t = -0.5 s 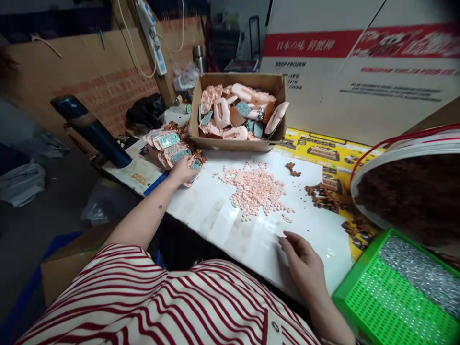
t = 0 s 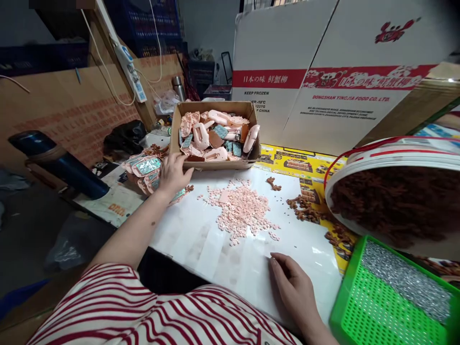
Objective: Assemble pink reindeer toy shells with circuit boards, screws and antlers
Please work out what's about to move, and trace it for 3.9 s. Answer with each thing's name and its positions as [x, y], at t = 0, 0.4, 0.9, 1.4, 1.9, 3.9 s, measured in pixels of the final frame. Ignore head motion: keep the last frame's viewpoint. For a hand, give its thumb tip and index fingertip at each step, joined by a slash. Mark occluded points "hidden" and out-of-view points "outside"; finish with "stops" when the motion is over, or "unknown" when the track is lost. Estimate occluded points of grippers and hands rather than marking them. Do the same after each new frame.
pink plastic toy shell: hidden [200, 128] [198, 122] [196, 115] [193, 124] hidden
left hand: [191, 167]/[188, 156] [210, 137]/[197, 126] unknown
right hand: [272, 259]/[268, 257] [272, 257]/[267, 257] [273, 254]/[266, 253] [273, 254]/[265, 252] [273, 256]/[266, 253] [245, 138]/[247, 142]

